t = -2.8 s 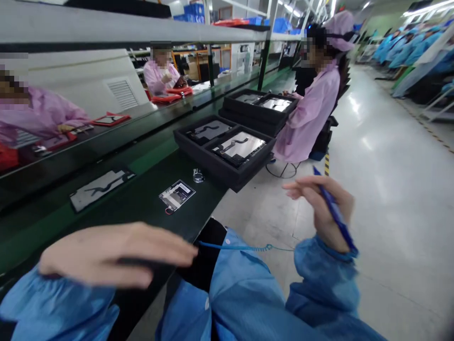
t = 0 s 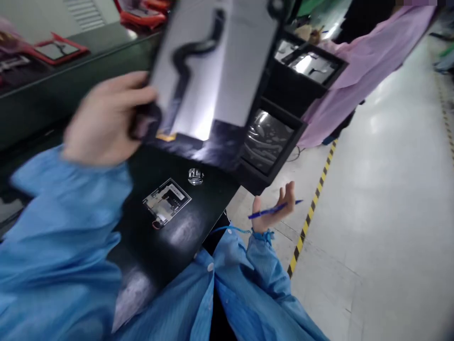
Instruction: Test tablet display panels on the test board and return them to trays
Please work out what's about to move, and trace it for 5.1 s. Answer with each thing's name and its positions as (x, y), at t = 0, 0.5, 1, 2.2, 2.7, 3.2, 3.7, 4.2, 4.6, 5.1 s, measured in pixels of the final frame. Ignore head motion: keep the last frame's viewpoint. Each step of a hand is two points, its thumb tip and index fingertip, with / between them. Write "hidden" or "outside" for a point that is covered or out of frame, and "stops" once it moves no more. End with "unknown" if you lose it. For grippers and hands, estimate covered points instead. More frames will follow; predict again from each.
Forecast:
blue pen: (274, 209) (184, 225) (207, 219) (169, 230) (169, 231) (152, 184) (155, 185) (199, 199) stops
tablet display panel with silver back: (209, 71) (145, 170) (111, 223) (140, 203) stops
test circuit board: (167, 202) (172, 205) (191, 201) (193, 187) (193, 187) (193, 187) (193, 187) (193, 195) stops
right hand: (250, 195)/(280, 186) (175, 225)/(170, 209) (197, 217)/(191, 205) (141, 223)/(157, 226) (149, 224)/(159, 231) (139, 184)/(138, 182) (136, 195)/(145, 189) (187, 192)/(181, 191) stops

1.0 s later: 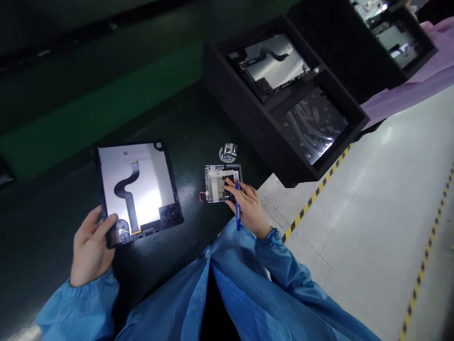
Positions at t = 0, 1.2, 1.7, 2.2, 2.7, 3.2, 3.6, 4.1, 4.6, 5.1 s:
blue pen: (238, 205) (204, 212) (204, 212) (188, 156) (207, 162) (237, 183) stops
tablet display panel with silver back: (139, 191) (169, 175) stops
test circuit board: (223, 183) (228, 168) (228, 168) (228, 168) (228, 168) (229, 178) stops
left hand: (122, 208)/(113, 197) (160, 185)/(156, 162) (160, 185)/(154, 162) (158, 186)/(162, 169) (186, 175)/(187, 169) (209, 180)/(208, 178) stops
right hand: (227, 201)/(222, 187) (173, 199)/(189, 204) (179, 200)/(191, 210) (172, 153)/(170, 151) (183, 169)/(192, 163) (223, 173)/(217, 171) (223, 173)/(218, 172) (223, 173)/(218, 172) (223, 173)/(218, 172) (221, 178)/(216, 171)

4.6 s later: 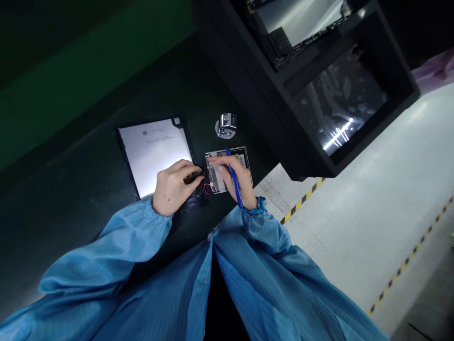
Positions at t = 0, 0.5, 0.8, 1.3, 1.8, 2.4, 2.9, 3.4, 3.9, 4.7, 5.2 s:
blue pen: (235, 178) (232, 177) (221, 174) (207, 189) (224, 192) (229, 192) (242, 170) (249, 170) (200, 185) (215, 128) (209, 203)
tablet display panel with silver back: (158, 163) (158, 163) (158, 163) (158, 163) (162, 165) (157, 172) (155, 172) (160, 171) (160, 170) (173, 172) (178, 173)
test circuit board: (228, 170) (227, 170) (229, 171) (228, 174) (228, 174) (228, 174) (223, 173) (223, 173) (212, 179) stops
clear protective film: hidden hidden hidden hidden hidden (159, 175) (155, 172) (159, 171) (153, 172) (168, 173) (132, 175)
left hand: (202, 173)/(203, 172) (202, 173)/(203, 173) (204, 172)/(204, 172) (124, 209)/(115, 190) (96, 167)/(129, 139) (113, 166)/(131, 164) (107, 167)/(122, 174) (113, 168)/(126, 171) (113, 168)/(139, 165) (119, 173)/(146, 171) (119, 175)/(162, 168)
right hand: (220, 166)/(214, 164) (217, 170)/(211, 163) (208, 169)/(206, 159) (199, 217)/(188, 162) (187, 215)/(202, 121) (207, 168)/(203, 148) (233, 157)/(231, 168) (236, 156)/(236, 165) (183, 175)/(194, 129) (182, 106)/(195, 113) (169, 193)/(187, 187)

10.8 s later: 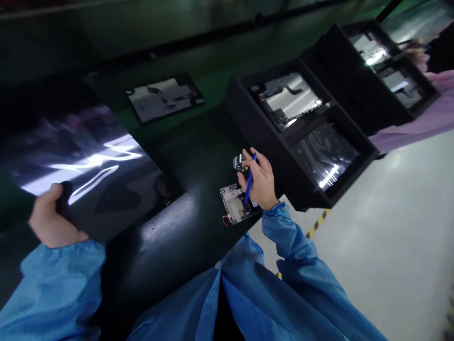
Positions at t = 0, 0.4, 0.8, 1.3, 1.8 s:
blue pen: (250, 178) (250, 180) (271, 200) (272, 212) (267, 222)
tablet display panel with silver back: (89, 166) outside outside outside hidden
right hand: (241, 174)/(241, 171) (243, 171)/(242, 169) (263, 186)/(261, 182) (268, 198)/(262, 201) (265, 200)/(258, 203)

